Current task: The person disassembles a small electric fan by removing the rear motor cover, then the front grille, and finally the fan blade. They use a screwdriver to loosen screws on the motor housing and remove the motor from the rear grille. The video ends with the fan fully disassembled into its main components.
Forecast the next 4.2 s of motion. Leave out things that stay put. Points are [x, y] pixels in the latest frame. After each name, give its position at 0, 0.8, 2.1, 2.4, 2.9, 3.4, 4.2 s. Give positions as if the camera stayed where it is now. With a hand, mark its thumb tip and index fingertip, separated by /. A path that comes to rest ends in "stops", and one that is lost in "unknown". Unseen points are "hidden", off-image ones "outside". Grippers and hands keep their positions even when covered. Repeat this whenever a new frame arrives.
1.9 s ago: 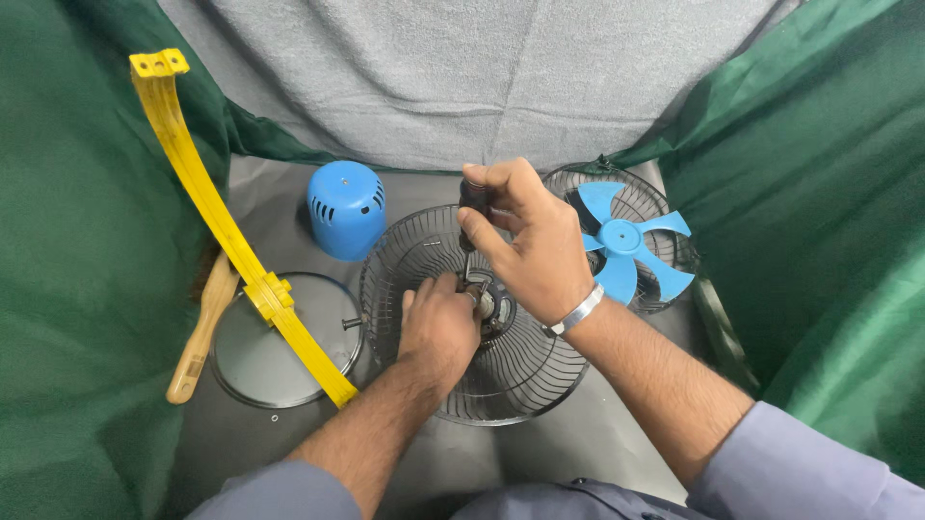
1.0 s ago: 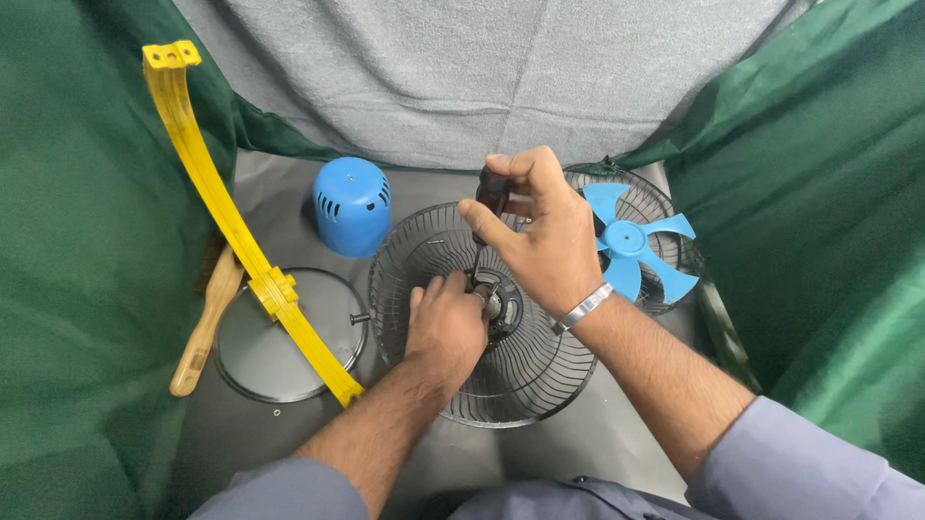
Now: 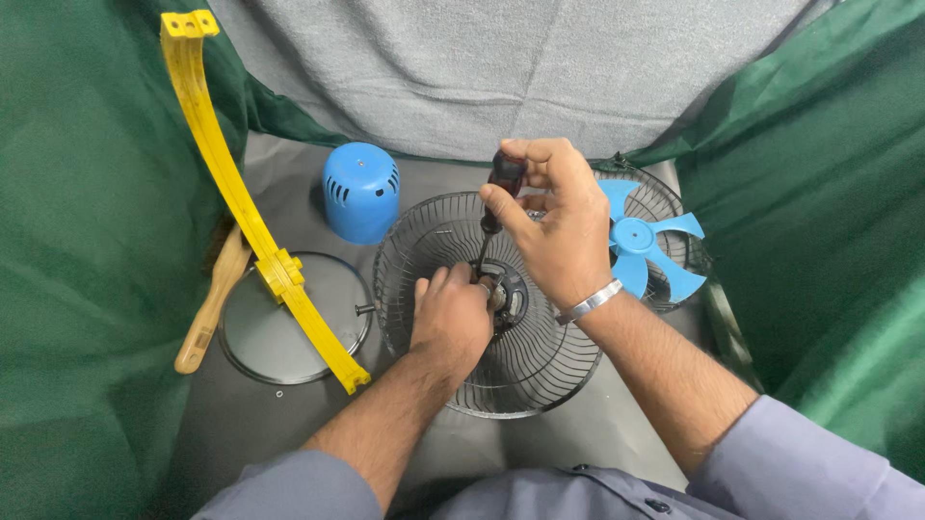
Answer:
right hand: [490, 191]/[511, 148] [494, 180]/[525, 155] [507, 187]/[524, 148] [506, 189]/[517, 148] [505, 193]/[522, 147] [519, 184]/[534, 142] [515, 187]/[529, 151]

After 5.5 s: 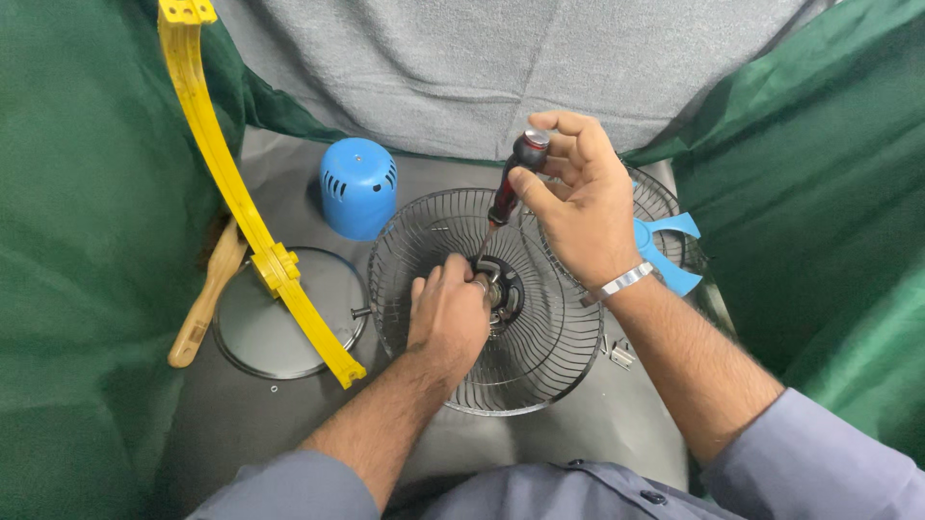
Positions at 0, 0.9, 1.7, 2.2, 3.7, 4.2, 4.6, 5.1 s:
right hand: [516, 177]/[532, 130] [505, 196]/[517, 140] [511, 191]/[525, 139] [508, 187]/[526, 137] [508, 189]/[525, 134] [506, 194]/[527, 137] [512, 195]/[526, 138] [512, 187]/[525, 131]

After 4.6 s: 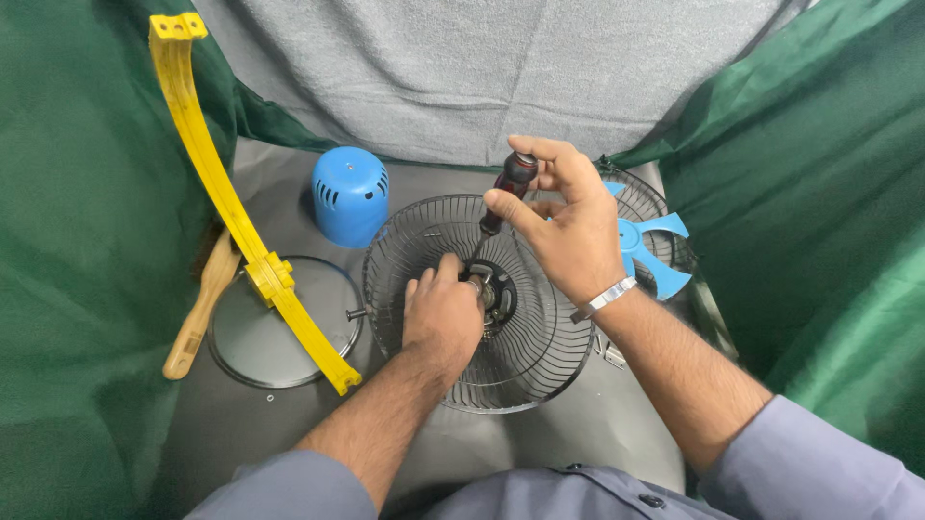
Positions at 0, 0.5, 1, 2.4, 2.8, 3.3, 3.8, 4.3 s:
red and black screwdriver: [491, 222] [491, 221] [490, 222] [609, 302] [607, 312] [550, 333] stops
right hand: [502, 200]/[514, 144] [501, 192]/[513, 138] [499, 191]/[516, 147] [649, 328]/[636, 335] [645, 345]/[641, 348] [590, 359]/[601, 351] [522, 253]/[525, 245] [482, 283]/[480, 269]

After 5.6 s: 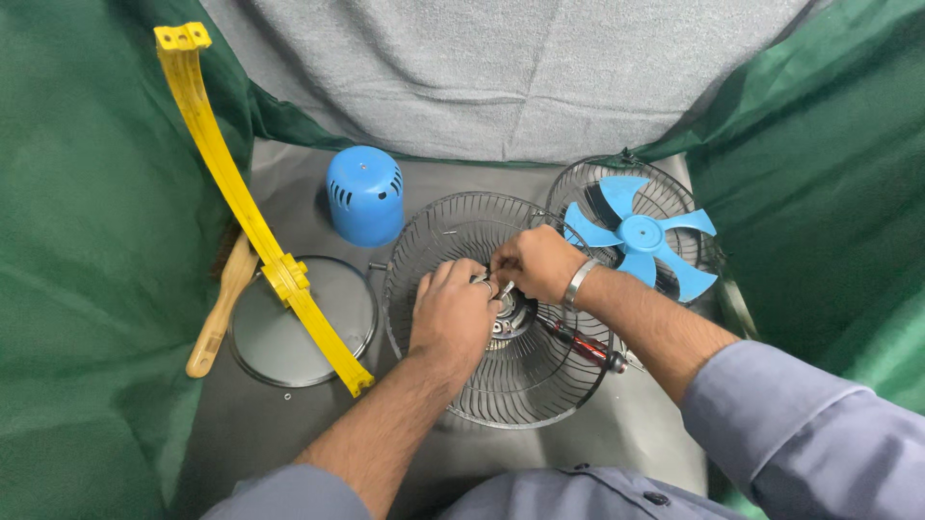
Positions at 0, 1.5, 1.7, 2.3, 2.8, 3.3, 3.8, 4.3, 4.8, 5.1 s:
small metal screw: hidden hidden hidden hidden hidden [487, 267] [504, 254] [655, 273] [618, 347] hidden
right hand: [502, 278]/[497, 272] [500, 278]/[504, 273] [500, 280]/[499, 268] [497, 276]/[496, 269] [495, 273]/[499, 267] [499, 269]/[497, 262] [507, 257]/[505, 246] [670, 272]/[668, 267] [623, 355]/[626, 342] [634, 327]/[640, 324]

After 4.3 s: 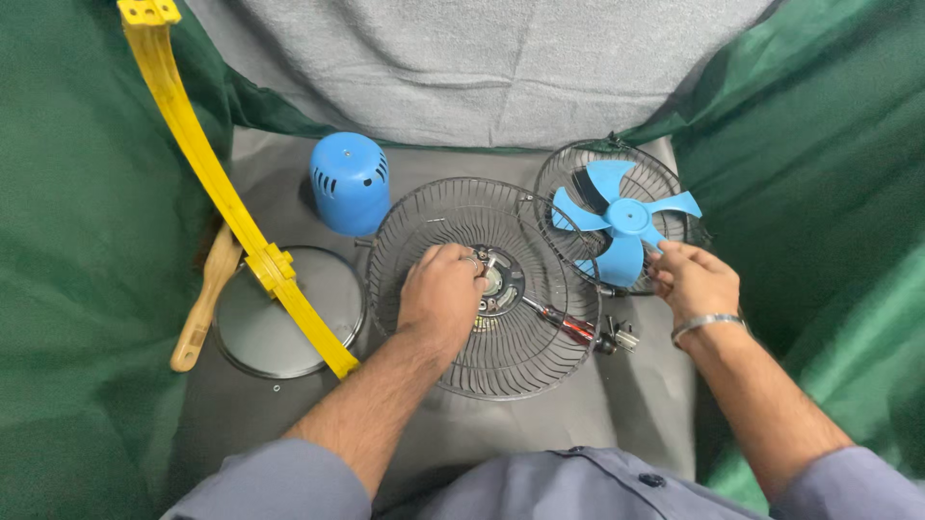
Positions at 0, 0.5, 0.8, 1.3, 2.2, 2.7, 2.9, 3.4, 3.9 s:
black wire rear grille: [486, 285] [486, 285] [486, 285] [484, 304] [504, 276] [578, 214] [628, 199] [639, 215] [629, 214]
metal fan motor: [487, 289] [487, 289] [487, 289] [487, 289] [487, 289] [487, 289] [487, 289] [509, 284] [504, 284]
small metal screw: [650, 254] [615, 330] hidden hidden hidden hidden [613, 324] stops
left hand: [484, 285]/[480, 272] [486, 285]/[480, 273] [484, 289]/[479, 277] [442, 273]/[448, 243] [397, 245]/[376, 227] [435, 183]/[454, 188] [485, 252]/[484, 249] [506, 300]/[491, 263] [499, 302]/[481, 265]
right hand: [665, 253]/[663, 248] [620, 337]/[623, 325] [631, 309]/[636, 305] [572, 313]/[576, 291] [600, 284]/[601, 264] [663, 264]/[660, 258] [685, 269]/[689, 264] [705, 258]/[699, 268] [697, 285]/[724, 296]

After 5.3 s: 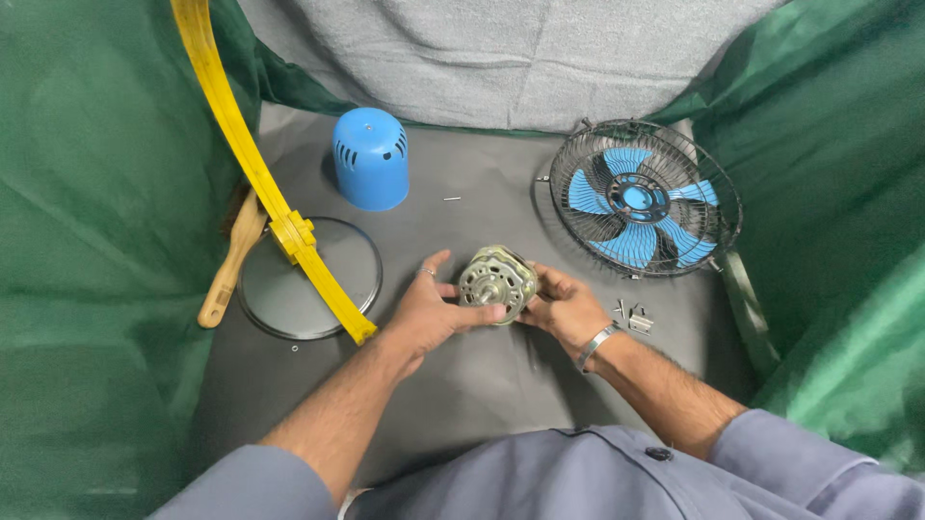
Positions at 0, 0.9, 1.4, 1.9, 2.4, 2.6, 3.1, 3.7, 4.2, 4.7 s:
red and black screwdriver: hidden hidden hidden [564, 299] [669, 274] [621, 304] [587, 299] [580, 291] stops
metal fan motor: [497, 285] [483, 291] [484, 288] [485, 286] [473, 285] [473, 285] [480, 280] [493, 274] stops
left hand: [496, 316]/[441, 260] [510, 333]/[440, 288] [485, 324]/[439, 294] [491, 300]/[462, 250] [474, 297]/[453, 247] [477, 296]/[456, 247] [486, 300]/[465, 244] [485, 289]/[466, 236] stops
right hand: [528, 299]/[518, 268] [523, 289]/[530, 289] [520, 288]/[517, 274] [588, 335]/[596, 305] [718, 239]/[704, 252] [674, 283]/[666, 290] [626, 288]/[620, 295] [615, 277]/[612, 283] stops

